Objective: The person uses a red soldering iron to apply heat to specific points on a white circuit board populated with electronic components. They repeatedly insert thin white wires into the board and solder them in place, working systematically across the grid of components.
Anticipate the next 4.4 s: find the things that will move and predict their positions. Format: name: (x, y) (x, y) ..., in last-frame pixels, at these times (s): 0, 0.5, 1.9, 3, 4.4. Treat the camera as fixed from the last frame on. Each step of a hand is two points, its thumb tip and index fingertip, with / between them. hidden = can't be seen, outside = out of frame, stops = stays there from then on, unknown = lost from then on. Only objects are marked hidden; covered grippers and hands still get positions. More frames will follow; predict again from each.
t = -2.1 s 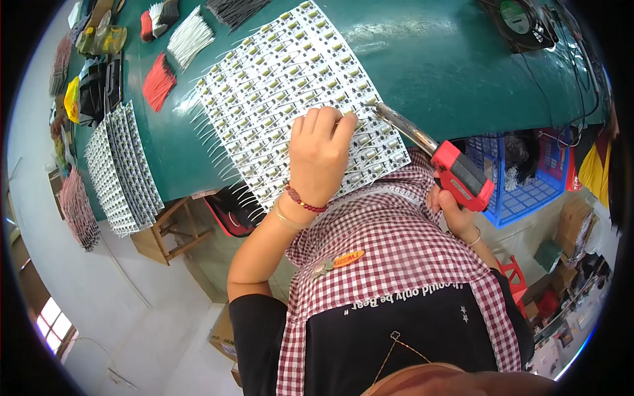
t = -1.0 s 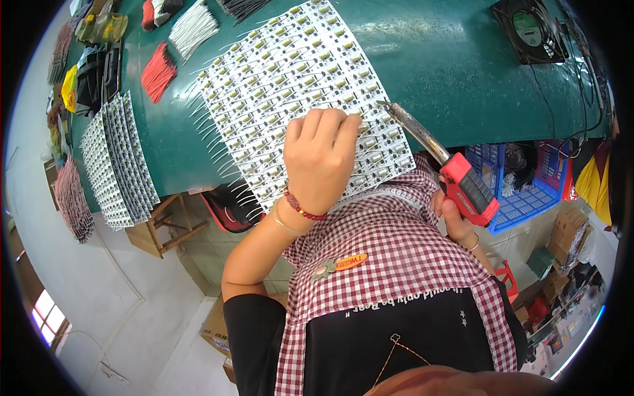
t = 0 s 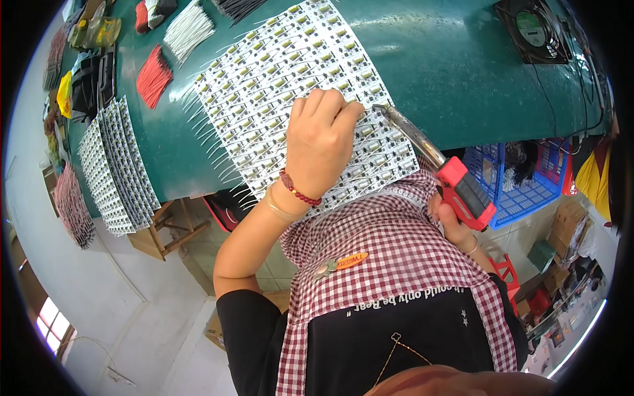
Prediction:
red soldering gun: (461, 187) (461, 184) (457, 183) (466, 181) (455, 166)
single thin white wire: (368, 108) (367, 107) (368, 109) (374, 94) (363, 98)
right hand: (431, 208)/(429, 197) (433, 206)/(430, 195) (431, 205)/(428, 193) (440, 202)/(436, 197) (437, 190)/(433, 169)

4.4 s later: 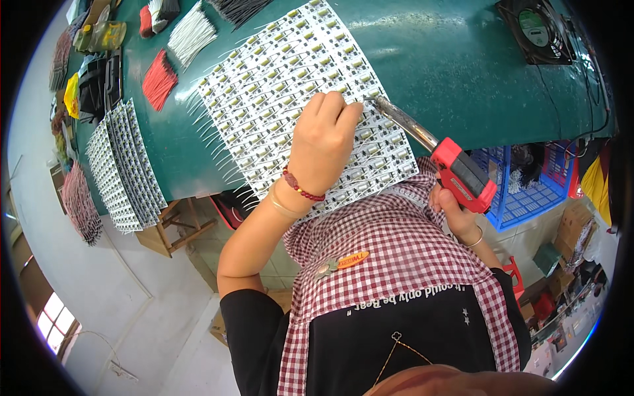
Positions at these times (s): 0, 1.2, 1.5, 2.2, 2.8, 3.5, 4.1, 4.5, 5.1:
red soldering gun: (457, 169) (449, 171) (455, 170) (496, 142) (502, 138) (510, 132) (513, 134) (513, 126) (509, 124)
left hand: (352, 115)/(356, 109) (348, 121)/(359, 109) (350, 120)/(360, 110) (344, 119)/(355, 109) (333, 114)/(342, 107) (324, 104)/(336, 96) (334, 107)/(344, 99) (339, 111)/(349, 100) (332, 111)/(344, 103)
right hand: (437, 193)/(434, 172) (430, 196)/(431, 181) (433, 197)/(432, 188) (492, 160)/(470, 160) (492, 160)/(472, 150) (494, 156)/(481, 156) (501, 150)/(485, 146) (502, 144)/(484, 140) (494, 144)/(477, 138)

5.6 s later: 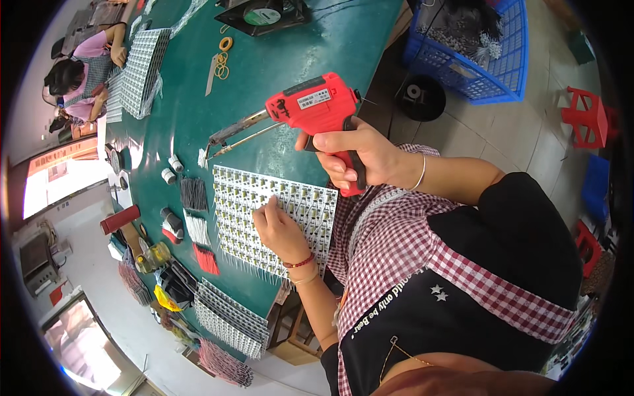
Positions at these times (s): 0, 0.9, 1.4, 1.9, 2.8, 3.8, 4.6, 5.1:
red soldering gun: (310, 107) (310, 109) (319, 103) (298, 107) (267, 140) (258, 152) (256, 152) (246, 161)
thin silver solder wire: hidden hidden hidden (361, 98) hidden (317, 185) (325, 183) (325, 188)
left hand: (273, 209)/(274, 198) (277, 209)/(275, 198) (281, 205)/(279, 196) (279, 209)/(276, 197) (308, 163)/(258, 178) (300, 171)/(253, 184) (291, 174)/(255, 189) (285, 178)/(235, 194)
right hand: (317, 139)/(314, 152) (319, 140)/(319, 154) (327, 129)/(317, 143) (305, 146)/(291, 143) (340, 170)/(334, 152) (331, 195)/(337, 193) (347, 192)/(359, 192) (348, 198)/(360, 198)

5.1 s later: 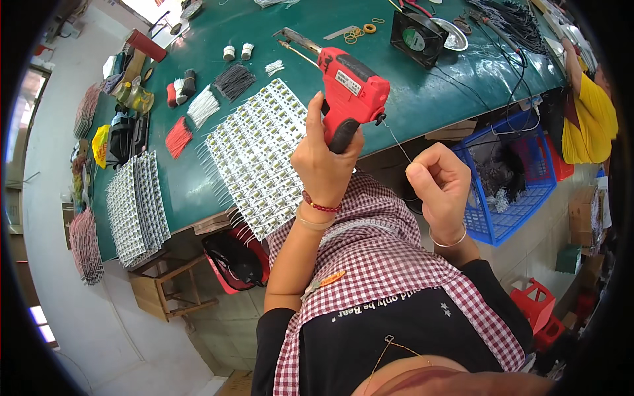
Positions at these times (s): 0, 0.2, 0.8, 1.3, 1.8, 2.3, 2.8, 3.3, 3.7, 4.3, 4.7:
red soldering gun: (350, 86) (352, 88) (363, 93) (336, 78) (347, 84) (353, 84) (329, 77) (336, 79) (337, 80) stops
thin silver solder wire: (400, 147) (402, 142) (401, 136) (401, 132) (396, 130) (389, 129) (382, 127) (380, 133) (382, 132) stops
left hand: (350, 127)/(319, 94) (352, 130)/(318, 94) (358, 137)/(325, 99) (339, 120)/(309, 88) (348, 125)/(314, 90) (349, 124)/(319, 91) (344, 121)/(313, 96) (346, 123)/(318, 99) (349, 123)/(316, 97) stops
right hand: (409, 166)/(415, 174) (414, 158)/(410, 167) (403, 138)/(405, 142) (401, 142)/(409, 145) (400, 126)/(390, 131) (398, 120)/(398, 136) (396, 149)/(388, 153) (392, 157)/(388, 164) (394, 157)/(390, 162) (397, 157)/(394, 162) (400, 154)/(396, 160)

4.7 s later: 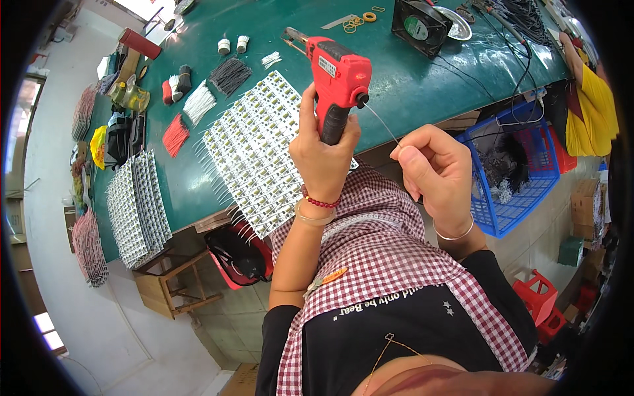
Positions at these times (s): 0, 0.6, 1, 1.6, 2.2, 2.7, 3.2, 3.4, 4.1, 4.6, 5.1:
red soldering gun: (338, 73) (353, 76) (387, 86) (438, 121) (401, 158) (402, 164) (404, 165) (405, 165) (417, 151) (419, 124) (433, 120)
thin silver solder wire: (384, 126) (403, 119) hidden hidden hidden hidden hidden hidden hidden hidden hidden
left hand: (351, 116)/(320, 94) (357, 119)/(327, 94) (381, 124)/(350, 91) (327, 165)/(318, 152) (302, 143)/(303, 139) (306, 145)/(308, 139) (307, 146)/(309, 140) (307, 146)/(309, 139) (305, 148)/(308, 140) (248, 106)/(248, 104) (282, 67)/(278, 66)
right hand: (401, 150)/(396, 156) (422, 136)/(418, 142) (457, 162)/(454, 148) (435, 136)/(410, 120) (389, 180)/(388, 179) (393, 183)/(388, 167) unknown

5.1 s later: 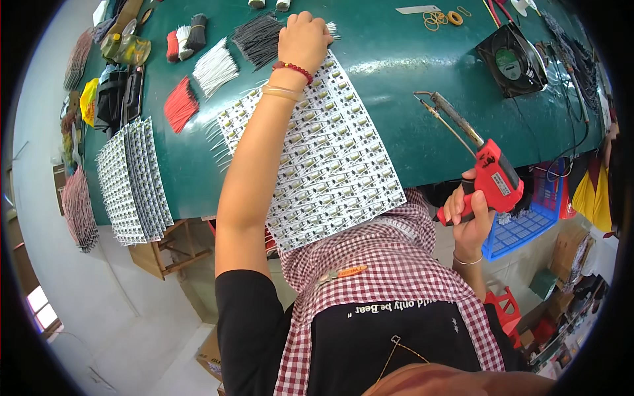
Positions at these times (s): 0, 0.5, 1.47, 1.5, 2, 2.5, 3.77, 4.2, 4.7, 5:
red soldering gun: (495, 174) (506, 172) (516, 176) (517, 176) (465, 168) (454, 185) (451, 175) (449, 186) (458, 190) (451, 194)
small bunch of short white wires: (331, 30) (332, 32) (332, 31) (331, 29) (414, 202) (408, 205) (400, 207) (399, 207) (350, 133) (362, 135)
left hand: (327, 37)/(322, 34) (328, 38)/(324, 33) (324, 33)/(322, 30) (322, 31)/(322, 28) (395, 196)/(401, 192) (397, 206)/(395, 203) (389, 205)/(391, 201) (385, 208)/(390, 203) (337, 139)/(340, 136) (340, 145)/(352, 138)
right hand: (482, 191)/(468, 172) (491, 186)/(476, 165) (500, 188)/(487, 166) (501, 188)/(487, 167) (427, 193)/(434, 159) (405, 214)/(416, 175) (409, 206)/(415, 175) (403, 211)/(412, 178) (443, 209)/(434, 187) (432, 211)/(427, 194)

